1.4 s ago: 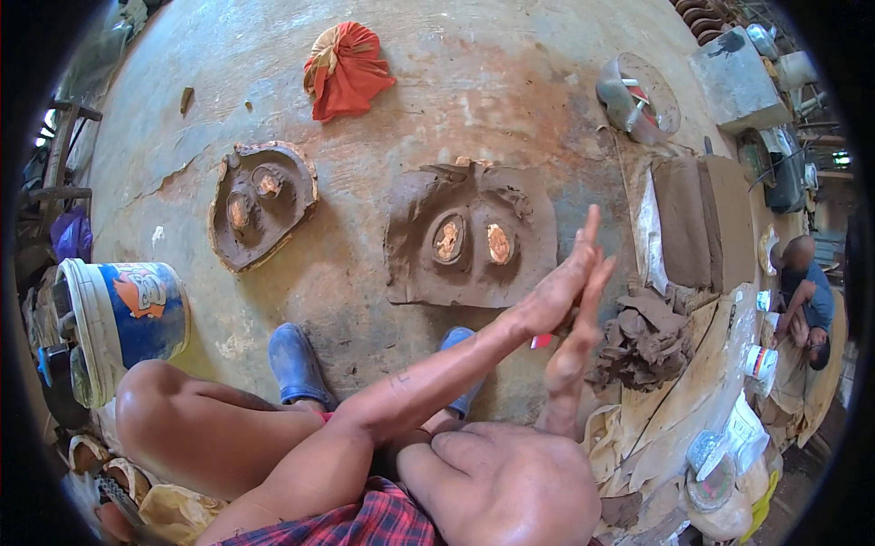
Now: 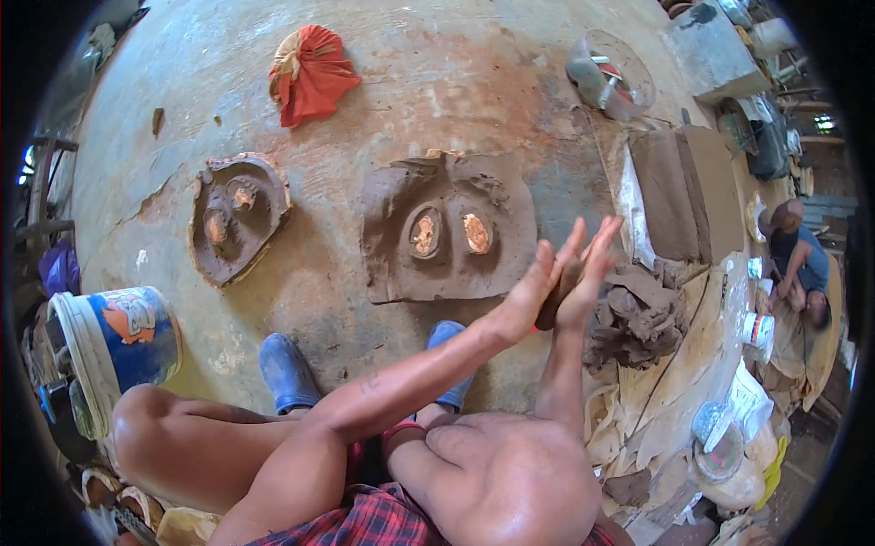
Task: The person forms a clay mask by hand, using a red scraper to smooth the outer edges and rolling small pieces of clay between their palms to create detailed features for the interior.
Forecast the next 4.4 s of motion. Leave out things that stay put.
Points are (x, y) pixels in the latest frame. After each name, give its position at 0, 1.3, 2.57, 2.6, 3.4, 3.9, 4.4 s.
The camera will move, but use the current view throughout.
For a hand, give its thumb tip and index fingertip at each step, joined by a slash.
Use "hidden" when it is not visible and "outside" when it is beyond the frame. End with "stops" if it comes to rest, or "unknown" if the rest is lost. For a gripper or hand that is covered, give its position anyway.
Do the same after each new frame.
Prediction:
rolled brown clay coil: (558, 295) (517, 262) (469, 278) (470, 278) (448, 264) (449, 252) (453, 241)
left hand: (552, 251)/(582, 217) (484, 217)/(541, 204) (465, 299)/(451, 286) (465, 299)/(452, 286) (438, 272)/(434, 256) (433, 258)/(434, 242) (435, 236)/(440, 221)
right hand: (604, 266)/(605, 223) (587, 256)/(607, 230) (500, 271)/(486, 229) (500, 270)/(482, 226) (475, 276)/(482, 210) (468, 270)/(494, 218) (456, 261)/(498, 219)

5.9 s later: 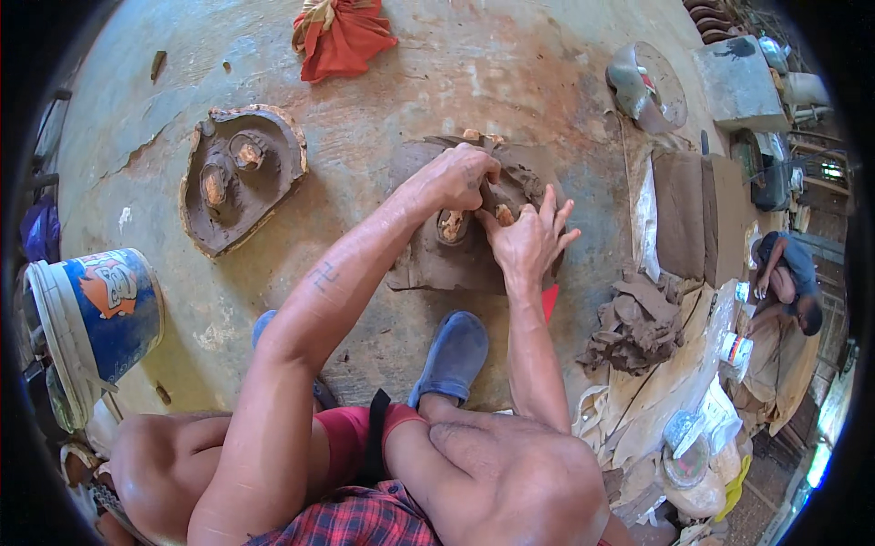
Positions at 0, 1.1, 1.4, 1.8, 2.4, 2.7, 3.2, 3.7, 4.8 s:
rolled brown clay coil: (487, 199) (487, 205) (486, 194) (496, 196) (512, 198) (511, 202) hidden hidden hidden
left hand: (468, 194)/(489, 183) (498, 246)/(458, 183) (491, 233)/(461, 169) (485, 227)/(475, 158) (478, 215)/(514, 157) (481, 208)/(527, 162) (364, 172)/(381, 151) (347, 186)/(363, 159) (363, 175)/(373, 161)
right hand: (486, 216)/(525, 213) (475, 170)/(465, 140) (486, 167)/(483, 149) (510, 175)/(513, 161) (521, 199)/(518, 195) (524, 212)/(522, 200) (531, 224)/(517, 194) (534, 231)/(531, 199) (527, 256)/(538, 239)

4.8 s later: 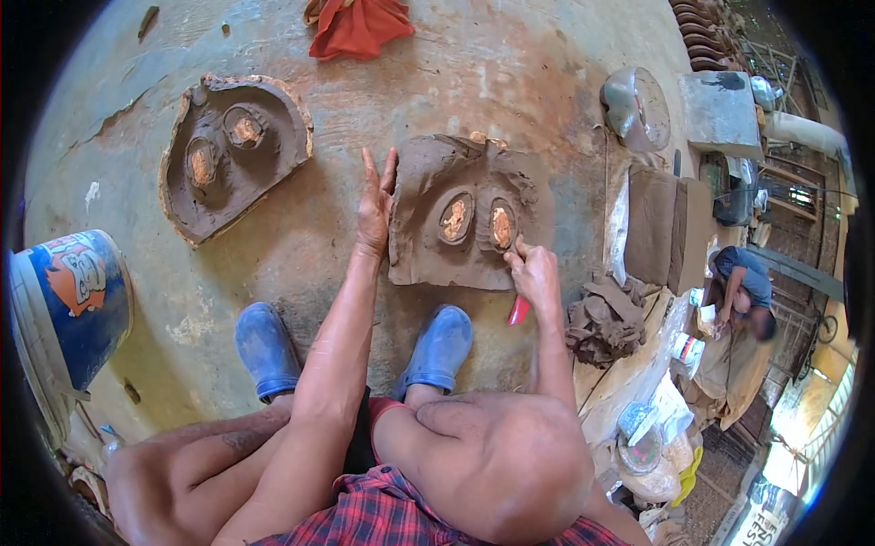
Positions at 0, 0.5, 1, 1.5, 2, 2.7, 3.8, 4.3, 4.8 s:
right hand: (509, 256)/(519, 239) (495, 257)/(505, 251) (519, 226)/(531, 220) (531, 246)/(506, 196) (499, 301)/(505, 258) (507, 223)/(506, 193) (484, 280)/(476, 241) (489, 241)/(548, 202) (479, 252)/(543, 207)

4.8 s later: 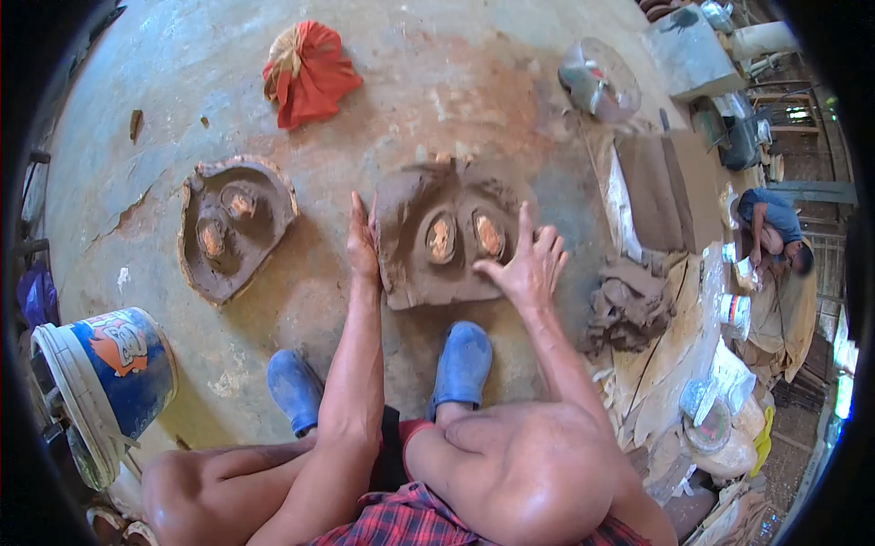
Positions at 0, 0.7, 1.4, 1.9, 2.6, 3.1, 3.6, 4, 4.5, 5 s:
rolled brown clay piece: hidden hidden hidden hidden (641, 315) (691, 332) hidden hidden hidden (622, 298)
left hand: (347, 202)/(362, 186) (350, 208)/(364, 191) (338, 210)/(350, 194) (321, 188)/(332, 184) (357, 142)/(344, 116) (516, 196)/(502, 147) (568, 228)/(584, 224) (596, 235)/(596, 187) (651, 310)/(641, 223) (626, 265)/(633, 218)
right hand: (479, 264)/(527, 204) (496, 276)/(513, 198) (460, 293)/(513, 260) (634, 317)/(653, 318) (624, 311)/(630, 315) (688, 332)/(692, 324) (601, 260)/(620, 222) (601, 280)/(634, 227) (666, 331)/(657, 254) (642, 280)/(652, 237)

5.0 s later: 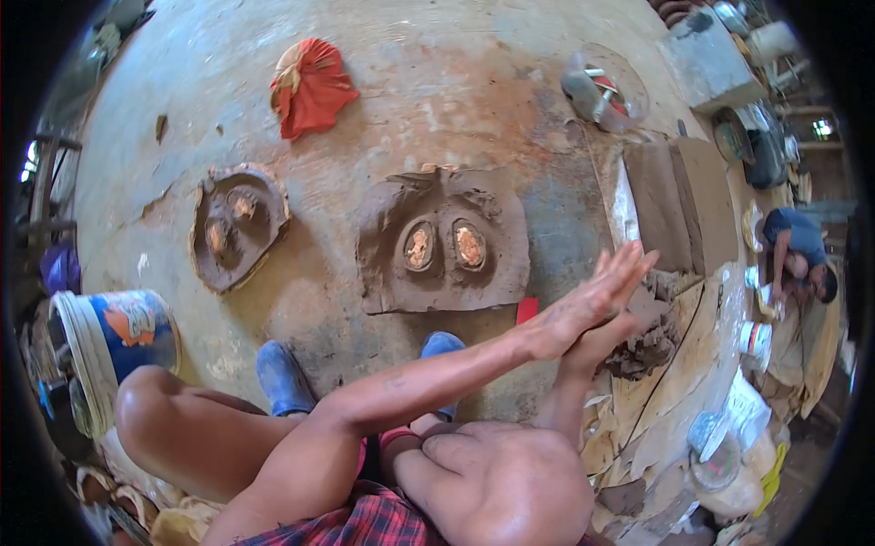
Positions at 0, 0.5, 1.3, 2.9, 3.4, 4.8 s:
rolled brown clay piece: (602, 321) (549, 285) (463, 231) (361, 330) (374, 313) (381, 315)
left hand: (598, 283)/(623, 233) (544, 248)/(599, 228) (499, 231)/(497, 216) (383, 331)/(384, 302) (398, 316)/(391, 280) (397, 318)/(395, 285)
right hand: (624, 303)/(647, 255) (599, 290)/(631, 237) (472, 287)/(482, 268) (483, 301)/(508, 290) (502, 283)/(562, 264) (513, 234)/(555, 192)

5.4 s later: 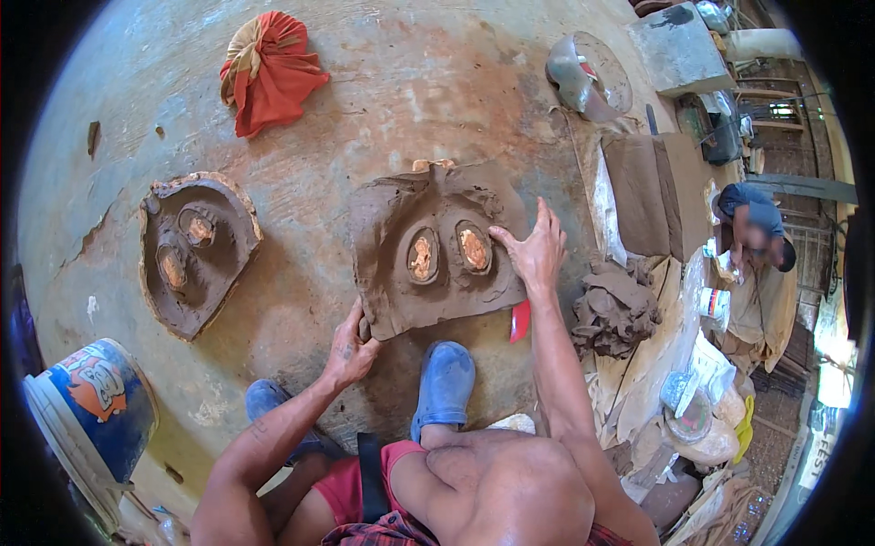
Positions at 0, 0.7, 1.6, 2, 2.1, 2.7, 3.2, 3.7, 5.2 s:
rolled brown clay piece: (364, 329) (361, 327) (357, 323) (346, 320) (320, 318) (397, 331) (385, 294) (303, 282) (378, 301)
left hand: (385, 332)/(373, 296) (386, 329)/(372, 288) (382, 327)/(371, 291) (367, 325)/(361, 293) (346, 317)/(342, 294) (405, 337)/(395, 323) (402, 301)/(385, 284) (319, 271)/(299, 264) (382, 266)/(391, 248)
right hand: (498, 231)/(546, 197) (545, 243)/(490, 223) (494, 340)/(499, 276) (466, 345)/(452, 293) (453, 349)/(438, 306) (412, 348)/(423, 311) (422, 321)/(429, 296) (410, 256)/(415, 232) (408, 281)/(413, 248)

